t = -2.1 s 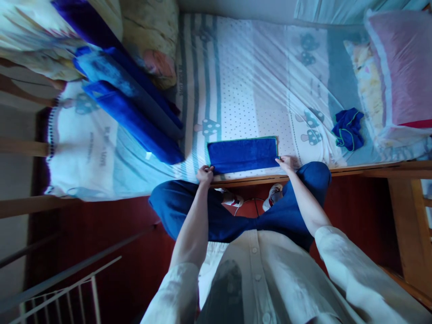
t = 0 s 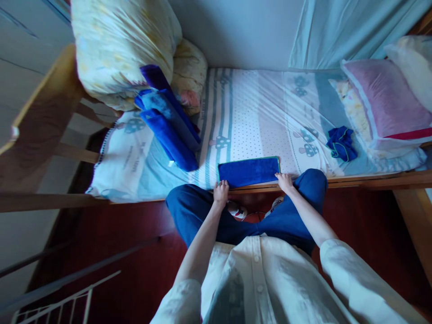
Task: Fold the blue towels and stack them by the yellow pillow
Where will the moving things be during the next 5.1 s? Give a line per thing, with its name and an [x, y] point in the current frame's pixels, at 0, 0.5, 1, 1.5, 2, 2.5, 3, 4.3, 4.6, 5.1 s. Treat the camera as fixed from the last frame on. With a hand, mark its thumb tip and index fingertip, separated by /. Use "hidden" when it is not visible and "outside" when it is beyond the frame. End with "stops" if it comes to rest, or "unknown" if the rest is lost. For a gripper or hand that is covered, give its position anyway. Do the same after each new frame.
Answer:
left hand: [224, 187]/[228, 181] [220, 179]/[220, 176] [219, 176]/[218, 178] [220, 176]/[218, 176] [228, 181]/[227, 170] [226, 176]/[227, 169] [225, 182]/[229, 178] [221, 172]/[218, 172] [218, 175]/[215, 174] [227, 166]/[226, 171]
right hand: [279, 178]/[273, 175] [276, 170]/[276, 168] [274, 165]/[278, 169] [275, 166]/[277, 168] [276, 173]/[272, 165] [274, 169]/[270, 163] [277, 176]/[273, 172] [273, 167]/[278, 169] [275, 168]/[280, 168] [280, 172]/[283, 167]

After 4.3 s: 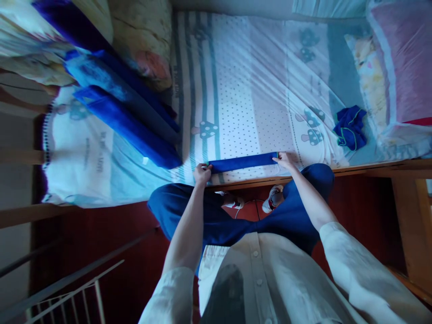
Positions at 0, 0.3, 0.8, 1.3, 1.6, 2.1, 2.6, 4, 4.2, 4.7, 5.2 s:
blue towel with green trim: [244, 163] [243, 162] [248, 160] [242, 151] [220, 146] [131, 133] [133, 140] [143, 140] stops
blue towel with green trim: [350, 127] [350, 127] [350, 127] [350, 127] [350, 127] [350, 127] [350, 127] [350, 127] [350, 127] [350, 129] [342, 149]
left hand: [211, 166]/[207, 165] [208, 170]/[204, 169] [217, 160]/[216, 165] [218, 148]/[212, 144] [193, 138]/[183, 125] [161, 155]/[147, 147] [155, 154]/[144, 154] [249, 178]/[250, 163] [247, 175]/[251, 162] [243, 174]/[250, 162] [250, 179]/[252, 168]
right hand: [272, 158]/[277, 160] [274, 159]/[280, 159] [279, 164]/[283, 158] [231, 159]/[225, 136] [195, 145]/[203, 140] [66, 145]/[87, 129] [65, 142]/[86, 128] [321, 149]/[323, 143] unknown

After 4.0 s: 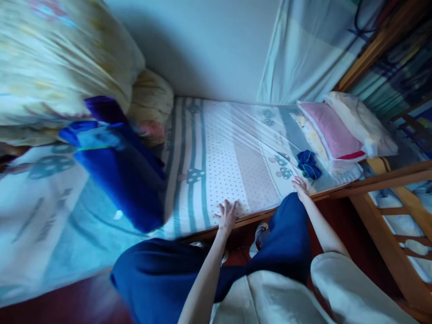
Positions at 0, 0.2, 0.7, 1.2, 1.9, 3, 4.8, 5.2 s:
blue towel with green trim: [308, 165] [308, 165] [308, 164] [306, 178] [273, 244] outside [257, 168] [250, 162]
left hand: [235, 217]/[235, 201] [232, 215]/[235, 201] [229, 214]/[234, 201] [236, 218]/[237, 206] [242, 265]/[249, 253] unknown

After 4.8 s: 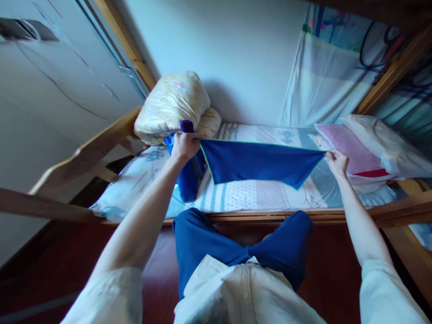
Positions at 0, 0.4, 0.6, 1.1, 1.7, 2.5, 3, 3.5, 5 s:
blue towel with green trim: [260, 163] [258, 160] [256, 171] [255, 178] [256, 180] [257, 175] stops
left hand: [195, 138]/[199, 135] [203, 161]/[210, 158] [211, 185]/[216, 183] [210, 200]/[211, 204] [218, 201]/[221, 201] [236, 198]/[236, 189] [237, 197]/[236, 188] [237, 196]/[237, 188] [236, 190]/[240, 185]
right hand: [324, 151]/[324, 151] [312, 166]/[309, 164] [302, 185]/[298, 183] [299, 200]/[295, 202] [298, 203]/[294, 203] [244, 190]/[242, 186] [278, 189]/[279, 182] [287, 187]/[289, 182] [261, 189]/[263, 182]

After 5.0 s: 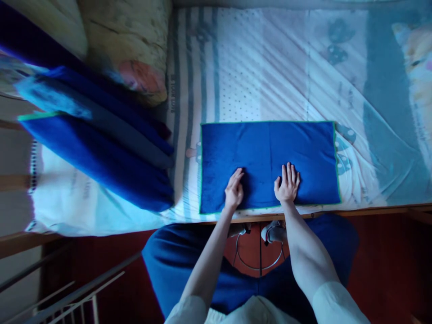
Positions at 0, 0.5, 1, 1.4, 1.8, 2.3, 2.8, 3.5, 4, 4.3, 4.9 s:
left hand: [237, 183]/[243, 172] [222, 182]/[224, 168] [251, 158]/[257, 146] [222, 149]/[224, 137] [219, 139]/[213, 129] [248, 176]/[245, 162] stops
right hand: [279, 178]/[282, 164] [278, 178]/[282, 164] [279, 178]/[282, 164] [279, 178]/[282, 164] [279, 178]/[282, 164] [279, 178]/[282, 164] [277, 177]/[281, 164] [298, 148]/[302, 134] [320, 131]/[327, 120] [313, 152]/[315, 144] [274, 203]/[271, 206]

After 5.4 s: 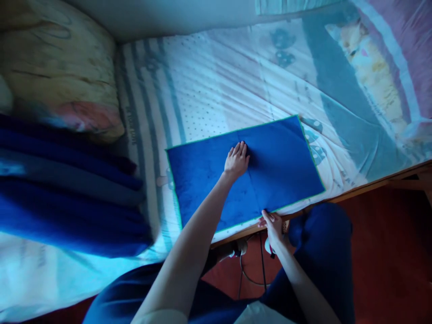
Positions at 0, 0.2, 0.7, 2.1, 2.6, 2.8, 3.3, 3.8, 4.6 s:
blue towel with green trim: [246, 175] [246, 174] [245, 169] hidden hidden outside outside [216, 186] [240, 182]
left hand: [247, 156]/[246, 144] [244, 140]/[242, 130] [242, 131]/[241, 129] unknown

